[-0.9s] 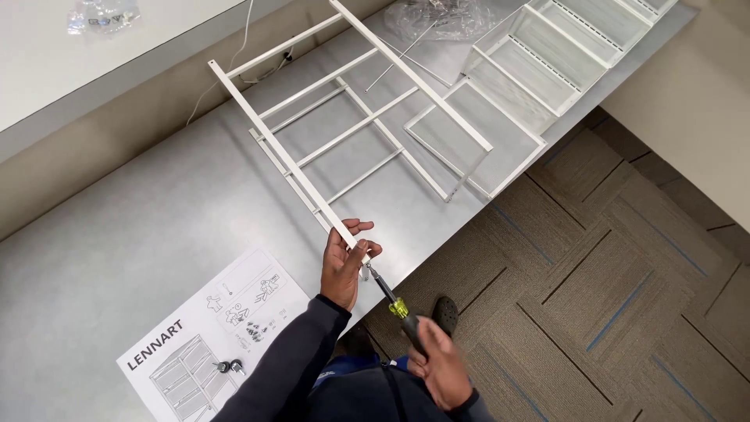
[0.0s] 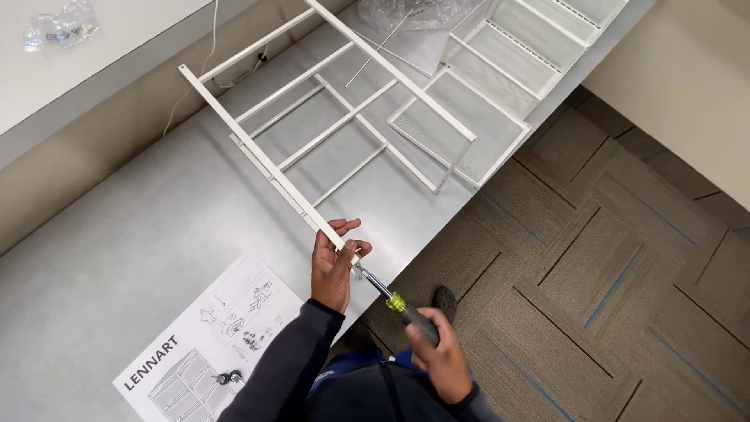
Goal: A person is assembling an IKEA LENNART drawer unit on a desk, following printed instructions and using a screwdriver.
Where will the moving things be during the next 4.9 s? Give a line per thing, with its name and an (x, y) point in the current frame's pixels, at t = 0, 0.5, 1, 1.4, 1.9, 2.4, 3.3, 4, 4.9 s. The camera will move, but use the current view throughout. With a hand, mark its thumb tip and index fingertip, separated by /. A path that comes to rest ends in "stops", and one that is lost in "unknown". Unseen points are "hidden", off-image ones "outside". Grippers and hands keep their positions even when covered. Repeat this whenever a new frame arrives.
screwdriver with black and yellow-green handle: (398, 305) (401, 299) (393, 302) (396, 303) (398, 302) (400, 301) (393, 297) (387, 295) (419, 307)
left hand: (352, 240)/(345, 225) (354, 239)/(348, 223) (353, 237)/(346, 222) (352, 237)/(346, 221) (354, 236)/(348, 221) (353, 235)/(347, 220) (350, 232)/(343, 213) (343, 227)/(336, 209) (269, 338)/(268, 333)
right hand: (410, 328)/(411, 317) (406, 326)/(408, 306) (410, 313)/(391, 306) (408, 314)/(396, 309) (411, 311)/(393, 297) (412, 306)/(388, 299) (402, 298)/(392, 282) (396, 290)/(368, 290) (413, 316)/(406, 308)

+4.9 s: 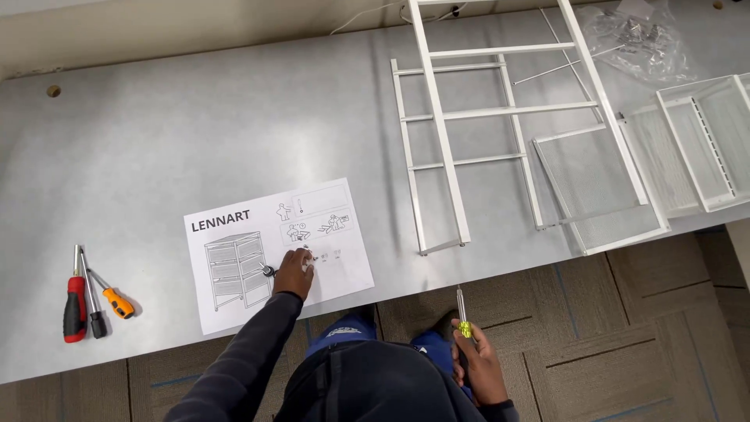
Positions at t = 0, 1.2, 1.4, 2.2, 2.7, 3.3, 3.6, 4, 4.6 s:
screwdriver with black and yellow-green handle: (465, 328) (511, 343) (519, 346) (640, 360) (651, 358) (639, 284) (622, 266) (621, 261) (623, 252)
white metal drawer unit frame: (498, 115) (498, 115) (498, 115) (498, 115) (498, 115) (497, 122) (485, 121) stops
small metal screw: hidden hidden hidden (602, 302) (620, 304) (611, 232) (595, 217) (591, 212) hidden
left hand: (312, 264)/(313, 259) (314, 259)/(324, 242) (338, 259)/(341, 263) (603, 299)/(602, 298) (621, 301)/(617, 296) (618, 230)/(592, 213) (600, 214)/(582, 202) (594, 208)/(580, 197) (611, 188)/(600, 181)
right hand: (456, 333)/(451, 320) (507, 350)/(509, 332) (517, 354)/(512, 333) (637, 369)/(629, 335) (652, 369)/(640, 336) (638, 289)/(623, 278) (628, 272)/(612, 264) (621, 274)/(618, 265) (620, 272)/(628, 259)

